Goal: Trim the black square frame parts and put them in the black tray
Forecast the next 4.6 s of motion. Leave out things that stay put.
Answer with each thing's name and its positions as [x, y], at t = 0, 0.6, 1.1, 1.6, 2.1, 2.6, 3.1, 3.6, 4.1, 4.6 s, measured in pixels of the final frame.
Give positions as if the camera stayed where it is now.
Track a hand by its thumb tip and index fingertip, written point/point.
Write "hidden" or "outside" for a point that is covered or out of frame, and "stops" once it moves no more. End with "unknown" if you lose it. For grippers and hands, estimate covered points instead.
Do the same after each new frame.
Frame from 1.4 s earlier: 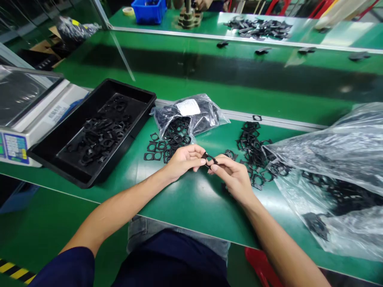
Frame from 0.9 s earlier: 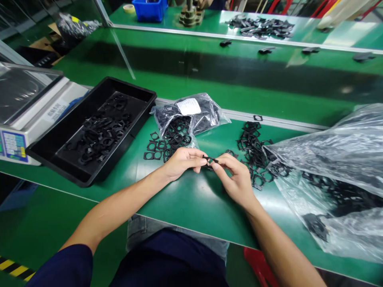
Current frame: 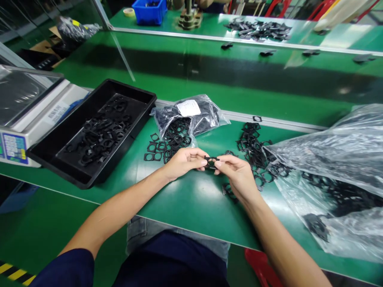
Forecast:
black square frame part: [211, 163] [209, 162] [210, 161] [206, 159] [187, 150] [71, 131] hidden hidden hidden hidden
thin black square ring: hidden hidden hidden hidden hidden hidden hidden [166, 152] [180, 153] [208, 159]
black square frame part: hidden hidden hidden hidden hidden hidden hidden [220, 153] [204, 167] [207, 167]
left hand: [211, 162]/[208, 159] [208, 164]/[205, 159] [210, 163]/[205, 159] [209, 159]/[207, 157] [185, 149]/[185, 144] [86, 124]/[83, 126] [168, 155]/[172, 151] [167, 155]/[170, 150] [181, 156]/[183, 149] [210, 161]/[208, 158]
right hand: [213, 162]/[215, 160] [211, 164]/[211, 161] [213, 164]/[211, 160] [238, 148]/[239, 139] [234, 153]/[230, 149] [229, 151]/[226, 148] [220, 155]/[215, 155] [221, 158]/[219, 152] [212, 165]/[210, 162] [212, 170]/[200, 168]

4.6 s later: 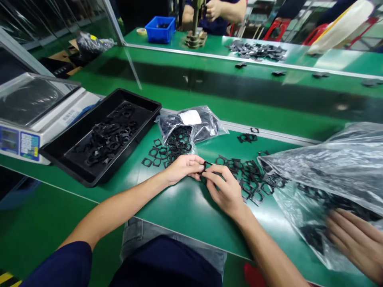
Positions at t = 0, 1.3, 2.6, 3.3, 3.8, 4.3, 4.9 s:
thin black square ring: [205, 166] [195, 163] [202, 169] [204, 168] [205, 170] stops
black square frame part: [205, 173] [210, 164] [204, 170] [205, 169] [206, 170] stops
left hand: [207, 168]/[206, 165] [199, 159]/[199, 159] [200, 164]/[197, 165] [202, 167]/[200, 165] [204, 168]/[199, 169] [202, 170]/[202, 169] [203, 170]/[201, 172]
right hand: [209, 177]/[198, 174] [212, 166]/[214, 158] [205, 172]/[206, 166] [208, 170]/[208, 171] [208, 169]/[211, 169] [210, 166]/[213, 169] [208, 171]/[209, 174]

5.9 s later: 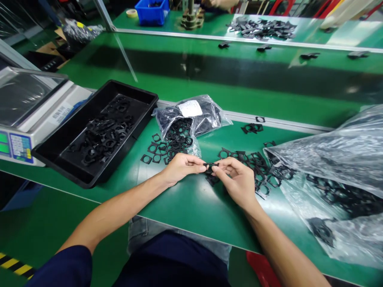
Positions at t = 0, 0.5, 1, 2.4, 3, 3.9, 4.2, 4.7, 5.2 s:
left hand: [209, 169]/[206, 166] [207, 177]/[205, 173] [208, 167]/[206, 163] [211, 165]/[206, 163] [209, 164]/[204, 160] [206, 165]/[206, 163] [207, 167]/[206, 165] [208, 169]/[205, 165] [208, 171]/[205, 167]
right hand: [211, 166]/[215, 166] [209, 171]/[214, 170] [212, 165]/[215, 165] [209, 169]/[212, 160] [208, 166]/[207, 169] [208, 169]/[209, 174] [208, 167]/[208, 172] [209, 166]/[210, 172] [210, 168]/[210, 166]

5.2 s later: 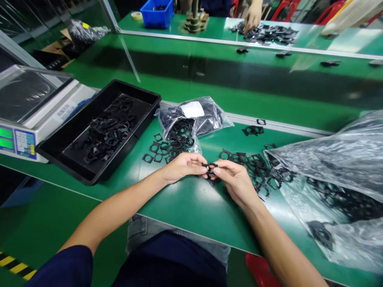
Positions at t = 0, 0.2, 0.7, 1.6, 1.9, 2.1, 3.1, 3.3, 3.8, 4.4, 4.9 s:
thin black square ring: [210, 170] [211, 168] [208, 167] [208, 166] [209, 163] [197, 150] hidden hidden hidden hidden hidden
black square frame part: [210, 170] [211, 168] [208, 167] [208, 166] [209, 163] [197, 150] hidden hidden hidden hidden hidden
black square frame part: hidden hidden hidden hidden hidden hidden [203, 180] [200, 187] [204, 175] [209, 166] [210, 164]
thin black square ring: hidden hidden hidden hidden hidden hidden hidden hidden [209, 155] [205, 164] [209, 163]
left hand: [209, 171]/[206, 168] [209, 167]/[206, 164] [209, 164]/[206, 160] [210, 169]/[206, 163] [209, 162]/[207, 158] [194, 149]/[195, 145] [175, 167]/[173, 170] [173, 167]/[172, 171] [208, 150]/[202, 150] [206, 161]/[207, 160] [205, 161]/[208, 159]
right hand: [211, 168]/[211, 166] [213, 167]/[213, 165] [214, 163]/[211, 162] [211, 169]/[212, 166] [211, 167]/[213, 166] [210, 176]/[209, 171] [205, 182]/[200, 187] [198, 194]/[196, 194] [209, 178]/[204, 183] [208, 169]/[212, 164] [213, 165]/[213, 160]

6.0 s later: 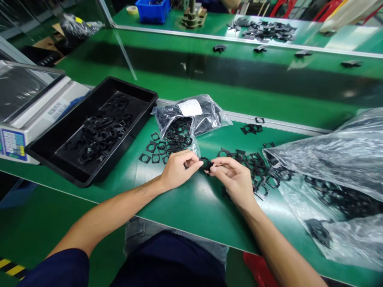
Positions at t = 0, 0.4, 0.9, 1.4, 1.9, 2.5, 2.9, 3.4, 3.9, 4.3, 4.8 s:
thin black square ring: [205, 163] [205, 163] [206, 165] [207, 168] [206, 169] [205, 169] [207, 168] [207, 171] [207, 170] stops
left hand: [202, 160]/[195, 167] [203, 160]/[197, 165] [206, 164]/[199, 165] [205, 164]/[202, 166] [203, 164]/[205, 164] [204, 166]/[200, 168] [206, 165]/[201, 162] [207, 171]/[201, 170] [207, 170]/[204, 167] [208, 166]/[202, 165] [208, 171]/[208, 166]
right hand: [210, 166]/[211, 162] [210, 166]/[212, 163] [208, 169]/[214, 166] [207, 169]/[213, 169] [211, 164]/[214, 167] [210, 169]/[211, 172] [209, 170]/[215, 167] [209, 172]/[218, 171] [208, 170]/[218, 169] [209, 165]/[215, 165] [207, 167]/[208, 163]

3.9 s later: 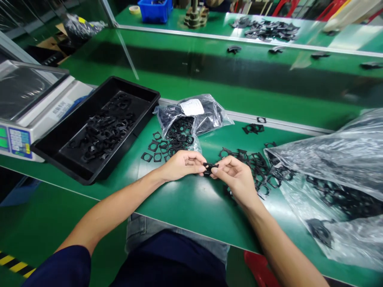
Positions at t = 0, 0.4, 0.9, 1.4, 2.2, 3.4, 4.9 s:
right hand: [210, 168]/[220, 168] [211, 164]/[217, 164] [209, 166]/[210, 162] [208, 167]/[206, 167] [211, 167]/[210, 175] [210, 167]/[207, 170] [210, 165]/[211, 169]

